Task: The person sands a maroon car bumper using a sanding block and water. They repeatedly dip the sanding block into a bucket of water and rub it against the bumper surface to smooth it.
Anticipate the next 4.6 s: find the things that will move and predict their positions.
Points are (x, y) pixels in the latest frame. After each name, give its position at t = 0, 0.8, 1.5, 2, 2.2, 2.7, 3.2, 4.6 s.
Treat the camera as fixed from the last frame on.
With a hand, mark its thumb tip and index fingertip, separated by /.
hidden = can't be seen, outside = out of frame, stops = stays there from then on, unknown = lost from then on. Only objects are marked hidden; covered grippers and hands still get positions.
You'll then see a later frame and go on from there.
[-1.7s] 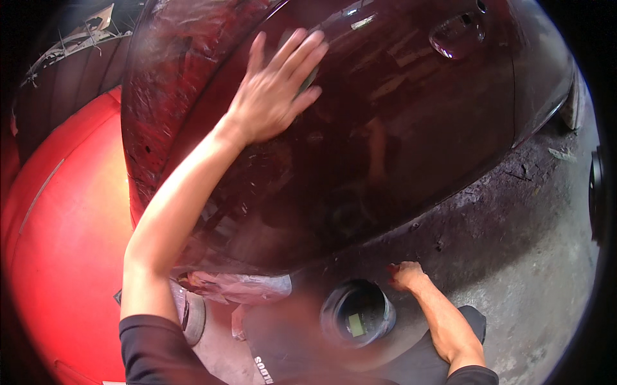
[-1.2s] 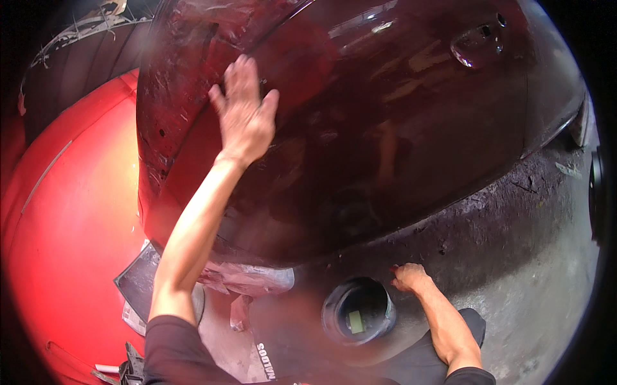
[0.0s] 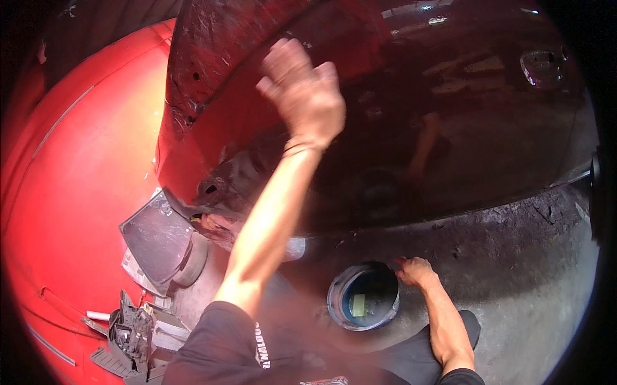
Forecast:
grey-green sanding block: hidden (316, 75) (230, 151) (170, 272) (199, 213) (263, 71) hidden hidden
left hand: (326, 66)/(293, 41) (334, 81)/(305, 46) (247, 164)/(230, 137) (173, 250)/(194, 254) (158, 128)/(169, 119) outside outside outside
right hand: (398, 274)/(398, 260) (362, 273)/(358, 260) (345, 301)/(347, 286) (171, 246)/(212, 254) (201, 202)/(227, 203) (249, 76)/(276, 64) (248, 99)/(266, 82) (211, 155)/(219, 130)

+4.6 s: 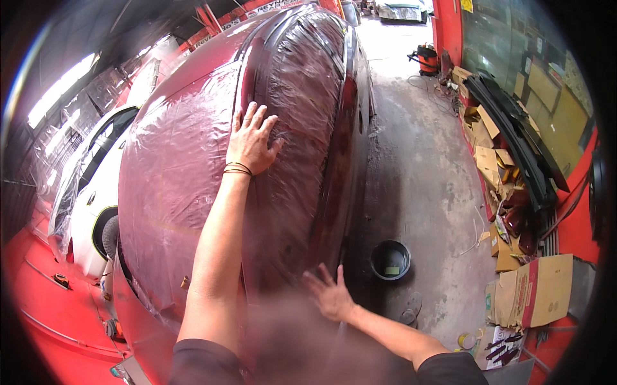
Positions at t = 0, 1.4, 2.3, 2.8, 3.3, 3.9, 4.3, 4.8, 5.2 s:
grey-green sanding block: hidden (315, 296) hidden hidden (335, 215) (326, 266) hidden hidden hidden
left hand: (279, 141)/(274, 115) (277, 135)/(269, 109) (272, 142)/(270, 115) (270, 143)/(270, 119) (269, 141)/(270, 118) (268, 142)/(267, 117) (265, 136)/(270, 114) (265, 126)/(267, 103) unknown
right hand: (313, 301)/(304, 280) (304, 309)/(314, 284) (319, 202)/(327, 184) (328, 193)/(336, 177) (327, 228)/(335, 213) (318, 280)/(325, 261) (336, 206)/(341, 198) (316, 293)/(324, 287) (321, 289)/(328, 287)

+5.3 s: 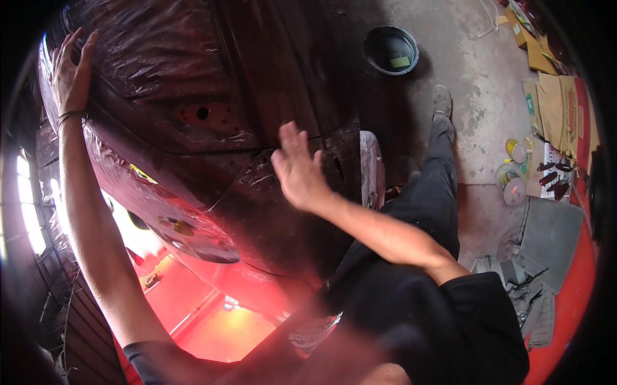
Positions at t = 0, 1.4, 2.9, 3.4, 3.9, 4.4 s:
left hand: (95, 40)/(81, 27) (101, 46)/(84, 33) (104, 64)/(90, 45) stops
right hand: (274, 157)/(287, 128) (272, 134)/(261, 102) outside outside outside outside

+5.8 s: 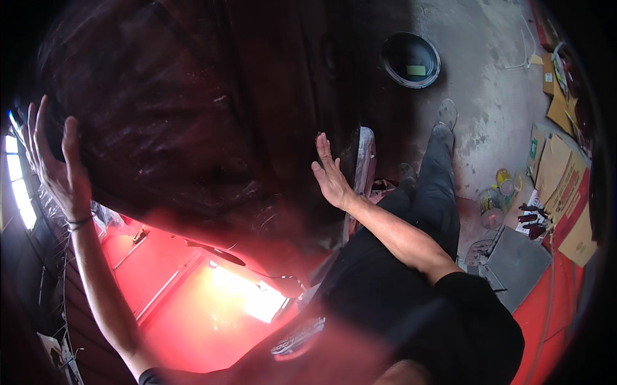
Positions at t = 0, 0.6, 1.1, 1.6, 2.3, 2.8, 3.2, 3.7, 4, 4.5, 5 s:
grey-green sanding block: hidden hidden hidden hidden hidden (262, 1) (265, 66) (271, 142) hidden hidden hidden

